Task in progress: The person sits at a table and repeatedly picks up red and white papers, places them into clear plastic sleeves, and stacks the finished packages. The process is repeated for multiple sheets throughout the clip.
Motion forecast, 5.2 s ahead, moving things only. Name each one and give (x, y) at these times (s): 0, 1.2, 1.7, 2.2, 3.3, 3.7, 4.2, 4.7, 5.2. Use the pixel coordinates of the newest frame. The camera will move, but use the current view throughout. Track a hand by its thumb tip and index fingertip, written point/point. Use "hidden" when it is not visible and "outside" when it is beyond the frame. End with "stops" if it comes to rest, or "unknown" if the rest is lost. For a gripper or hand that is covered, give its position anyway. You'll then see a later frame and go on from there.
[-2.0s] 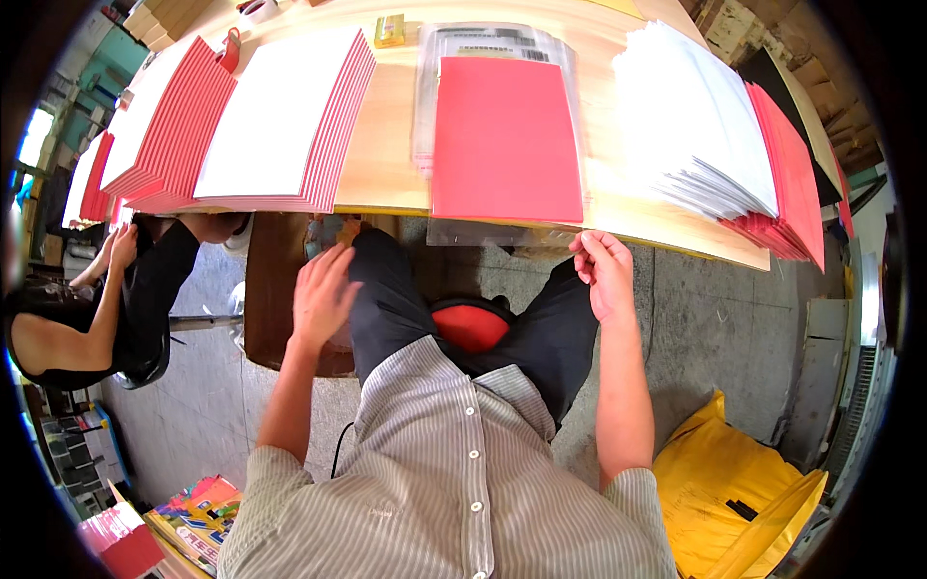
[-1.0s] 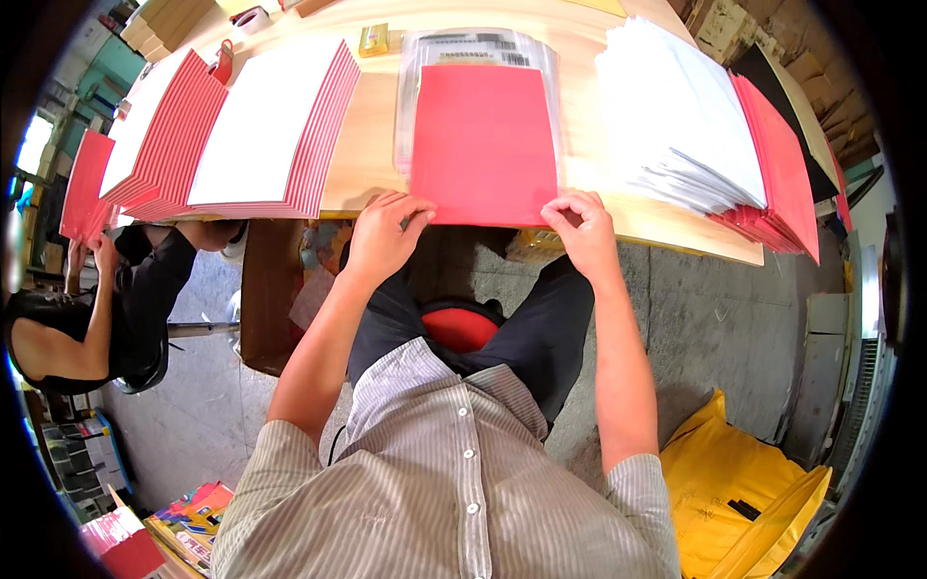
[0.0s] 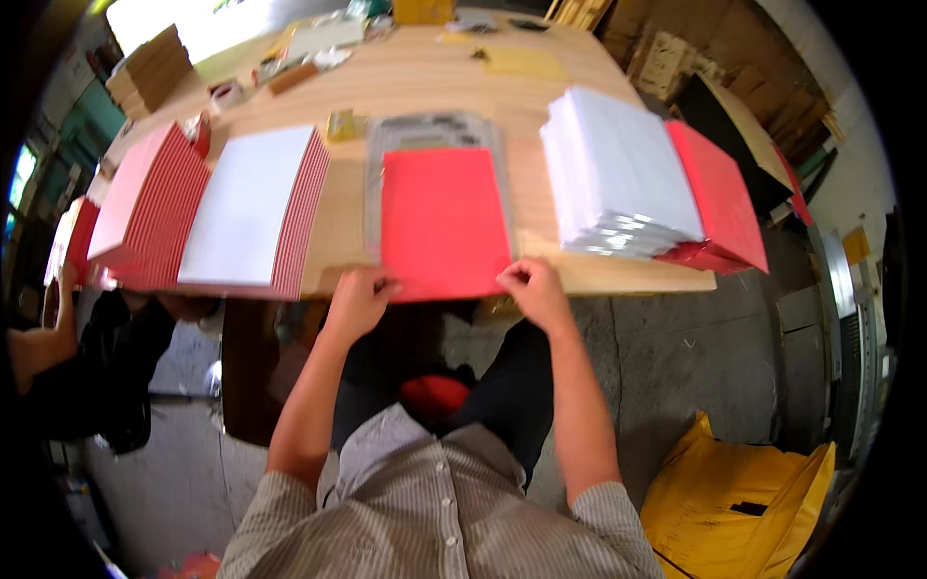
red paper pack in clear sleeve: (445, 221) (445, 217) (447, 219) (450, 218) (654, 142) (734, 194) (725, 197) (720, 191) (720, 191)
left hand: (395, 289)/(392, 283) (393, 285)/(383, 270) (422, 320)/(428, 279) (407, 302)/(416, 282) (401, 266)/(395, 233) stops
right hand: (500, 278)/(507, 280) (513, 264)/(525, 259) (481, 299)/(477, 276) (504, 319)/(502, 310) (702, 215)/(697, 217) (759, 240)/(753, 240) (758, 249)/(745, 260) (739, 273)/(715, 287) (436, 472)/(423, 458)

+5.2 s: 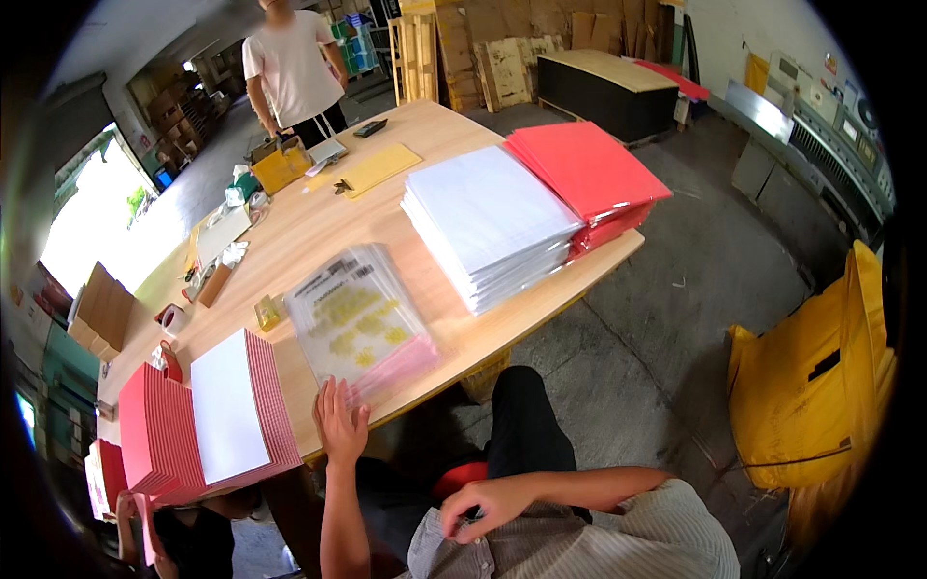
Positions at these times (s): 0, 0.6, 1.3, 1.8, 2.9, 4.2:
left hand: (366, 407)/(342, 383) (382, 428)/(358, 401) (263, 472)/(256, 452) (260, 464)/(252, 448) stops
right hand: (467, 544)/(453, 539) (606, 547)/(561, 555) (559, 527)/(545, 521) (512, 477)/(503, 469) (322, 480)/(293, 452) (301, 478)/(269, 450)

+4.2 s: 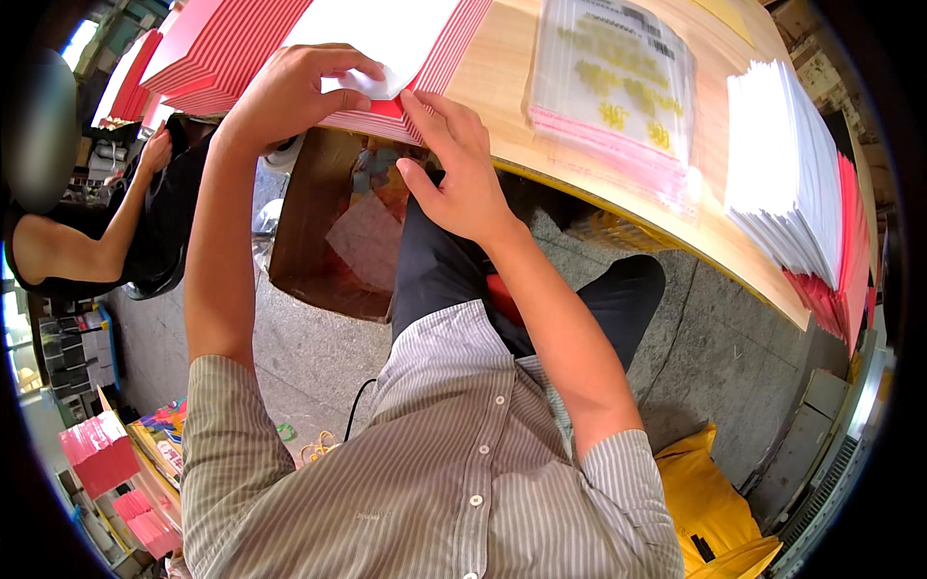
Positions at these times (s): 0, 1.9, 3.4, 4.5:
bundle of white paper sheets: (380, 26) (383, 12) (654, 117) (623, 317)
left hand: (360, 102)/(377, 77) (348, 97)/(367, 60) (563, 55)/(559, 31) (574, 165)/(575, 144)
right hand: (409, 165)/(406, 98) (393, 144)/(395, 84) (717, 194)/(724, 174) (648, 392)/(660, 366)

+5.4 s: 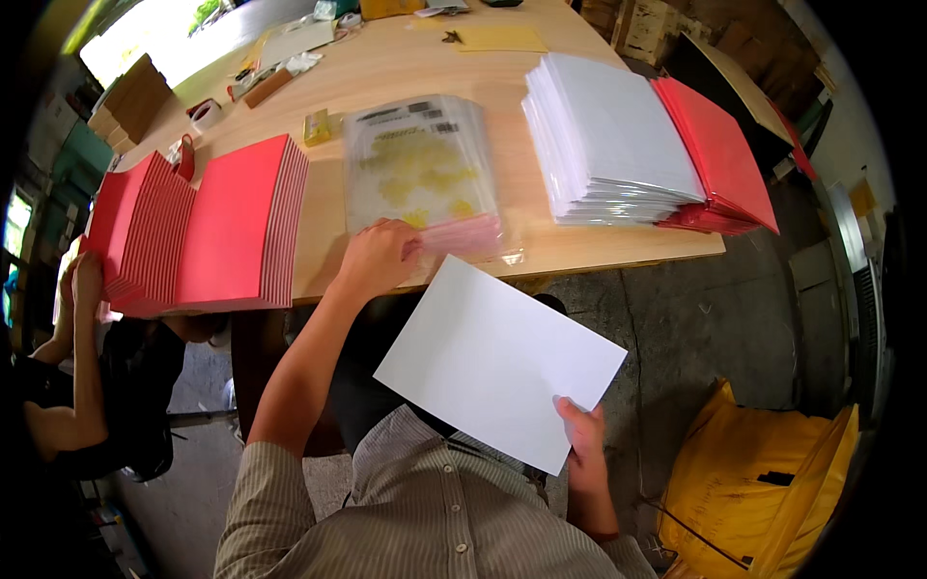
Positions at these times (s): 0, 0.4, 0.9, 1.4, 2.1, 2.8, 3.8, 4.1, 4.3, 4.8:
bundle of white paper sheets: (501, 362) (493, 356) (499, 354) (508, 354) (526, 347) (528, 353) (524, 344) (523, 345) (522, 343) (508, 341)
clear plastic sleeve: (420, 174) (435, 167) (430, 179) (418, 190) (415, 201) (415, 202) (411, 196) (408, 194) (414, 194) (423, 197)
left hand: (416, 245)/(415, 239) (413, 246)/(408, 241) (409, 262)/(407, 257) (421, 275)/(427, 267) (426, 296)/(437, 288) (428, 302)/(440, 290) (416, 306)/(428, 294) (426, 301)/(439, 284) (451, 280)/(462, 267) (466, 286)/(475, 277)
right hand: (559, 398)/(563, 373) (548, 391)/(542, 372) (555, 392)/(551, 373) (571, 394)/(575, 369) (569, 399)/(575, 379) (568, 408)/(573, 388) (559, 401)/(564, 382) (559, 399)/(561, 381) (557, 400)/(561, 383) (546, 395)/(551, 377)

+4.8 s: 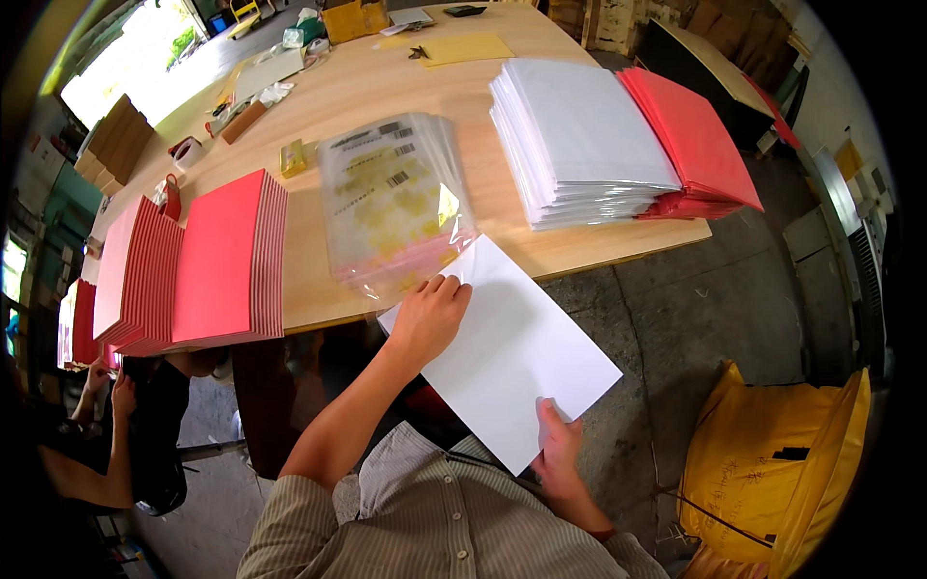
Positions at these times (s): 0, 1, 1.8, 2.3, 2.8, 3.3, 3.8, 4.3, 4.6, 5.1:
bundle of white paper sheets: (501, 352) (510, 342) (481, 337) (478, 333) (477, 331) (469, 330) (464, 321) (469, 311) (459, 294) (455, 299)
clear plastic sleeve: (401, 220) (393, 235) (410, 260) (408, 255) (409, 255) (407, 258) (412, 266) (422, 263) (419, 250) (426, 260)
left hand: (453, 302)/(461, 292) (413, 318)/(421, 305) (485, 343)/(488, 336) (489, 336)/(496, 321) (499, 323)/(501, 319) (501, 326)/(501, 321) (501, 332)/(503, 324) (458, 372)/(452, 358) (381, 356)/(379, 321) (416, 365)/(416, 347)
right hand: (544, 402)/(548, 383) (547, 393)/(547, 376) (526, 385)/(525, 369) (523, 379)/(519, 366) (520, 381)/(517, 367) (527, 380)/(524, 365) (522, 378)/(521, 364) (526, 372)/(524, 359) (507, 361)/(506, 346) (495, 369)/(493, 352)

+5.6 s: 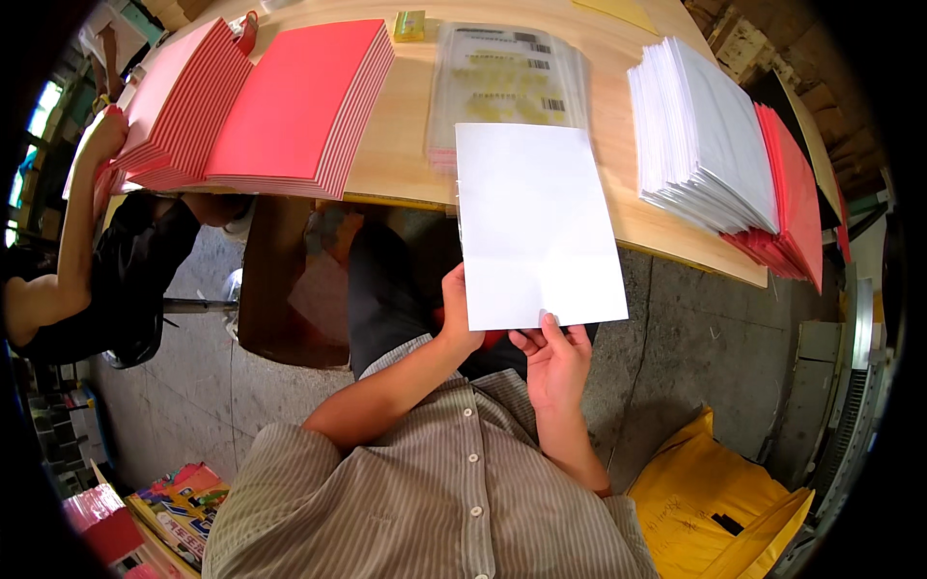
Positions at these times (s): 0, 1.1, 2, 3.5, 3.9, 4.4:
bundle of white paper sheets: (539, 223) (549, 165) (544, 177) (533, 171) stops
thin pink adhesive backing strip: hidden hidden (591, 284) hidden (329, 276) hidden
left hand: (496, 270)/(501, 264) (510, 273)/(513, 268) (572, 309)/(580, 296) (480, 333)/(482, 330) (305, 308)/(304, 307) (297, 288)/(295, 280)
right hand: (550, 315)/(548, 298) (555, 242)/(553, 229) (607, 275)/(600, 263) (620, 260)/(610, 261) stops

